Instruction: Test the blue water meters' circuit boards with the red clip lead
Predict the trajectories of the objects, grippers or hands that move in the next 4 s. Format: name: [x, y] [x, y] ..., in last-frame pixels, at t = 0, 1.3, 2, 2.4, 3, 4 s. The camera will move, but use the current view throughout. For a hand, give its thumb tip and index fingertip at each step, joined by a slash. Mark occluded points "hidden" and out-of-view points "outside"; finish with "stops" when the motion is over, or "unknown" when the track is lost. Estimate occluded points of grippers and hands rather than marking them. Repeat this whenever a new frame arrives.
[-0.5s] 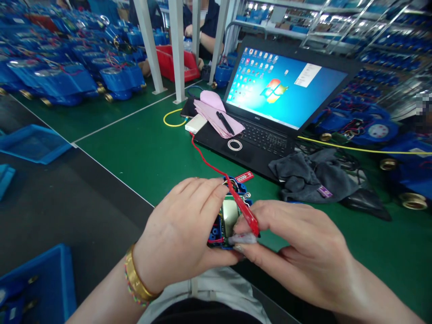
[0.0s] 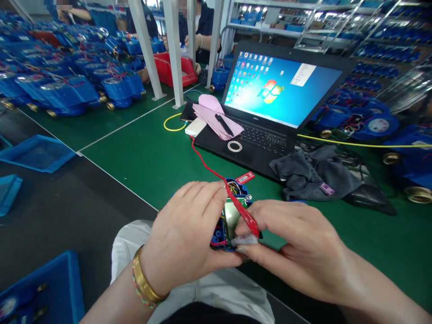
left hand: [239, 252]/[233, 196] [237, 246]/[236, 199] [238, 247]/[235, 200] [243, 249]/[231, 200] [245, 250]/[231, 196] [241, 244]/[228, 205]
right hand: [241, 241]/[241, 246] [242, 240]/[247, 249] [242, 238]/[250, 246] [243, 236]/[246, 242] [242, 236]/[249, 243] [243, 235]/[252, 241]

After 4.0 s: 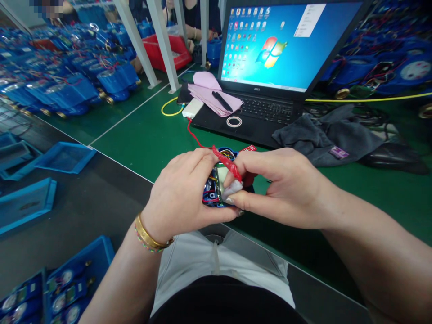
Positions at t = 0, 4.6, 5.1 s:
red clip lead: [215, 151] [229, 153] [229, 153]
blue water meter: [118, 78] [119, 95] [153, 140]
left hand: [234, 205]/[221, 171] [122, 104]/[100, 92] [148, 157]/[131, 131]

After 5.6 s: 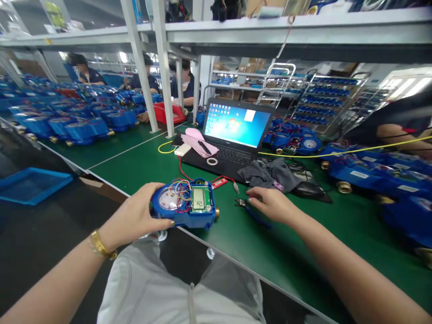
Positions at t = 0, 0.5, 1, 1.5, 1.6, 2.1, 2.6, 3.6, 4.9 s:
blue water meter: [185, 203] [195, 208] [198, 207] [198, 207] [198, 207] [198, 207] [197, 207] [198, 208] [201, 207]
blue-handled cutting pliers: [251, 209] [251, 209] [251, 209] [249, 206] [246, 197] [264, 174] [219, 203] [216, 199] [234, 190]
left hand: [171, 219]/[165, 188] [184, 227]/[174, 182] [188, 196]/[185, 174] [179, 188]/[181, 192] [180, 190]/[182, 192] [178, 192]/[182, 194] [184, 187]/[192, 191] [185, 189]/[194, 191] [192, 182]/[192, 192]
right hand: [250, 198]/[246, 194] [232, 186]/[235, 184] [238, 186]/[239, 185] [253, 214]/[254, 211] [251, 201]/[252, 204] [265, 170]/[255, 177] [225, 209]/[221, 202] [217, 202]/[214, 197] [236, 194]/[234, 190]

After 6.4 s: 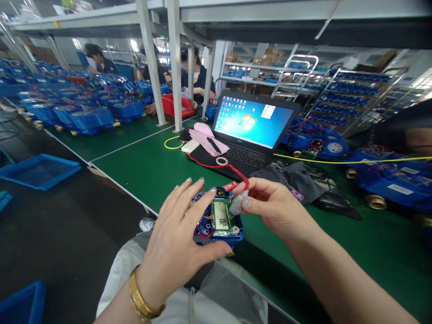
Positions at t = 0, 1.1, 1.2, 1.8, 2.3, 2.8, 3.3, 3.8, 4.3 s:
red clip lead: [226, 167] [217, 187] [218, 186] [216, 185] stops
blue water meter: [213, 219] [205, 222] [205, 220] stops
left hand: [230, 244]/[215, 194] [230, 247]/[215, 206] stops
right hand: [239, 203]/[237, 193] [226, 228]/[228, 229] [226, 227]/[230, 229] [223, 225]/[225, 225] [223, 225]/[224, 226] [223, 227]/[226, 231] [224, 226]/[225, 233] [224, 229]/[229, 232] [224, 228]/[229, 231]

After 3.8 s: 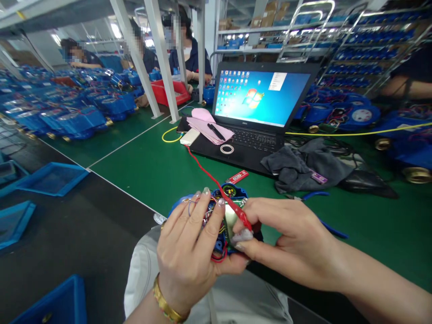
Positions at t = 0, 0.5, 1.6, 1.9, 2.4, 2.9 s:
left hand: [244, 251]/[223, 208] [249, 254]/[223, 208] [248, 259]/[221, 208] [247, 255]/[222, 208] [246, 257]/[221, 208] [242, 246]/[221, 206]

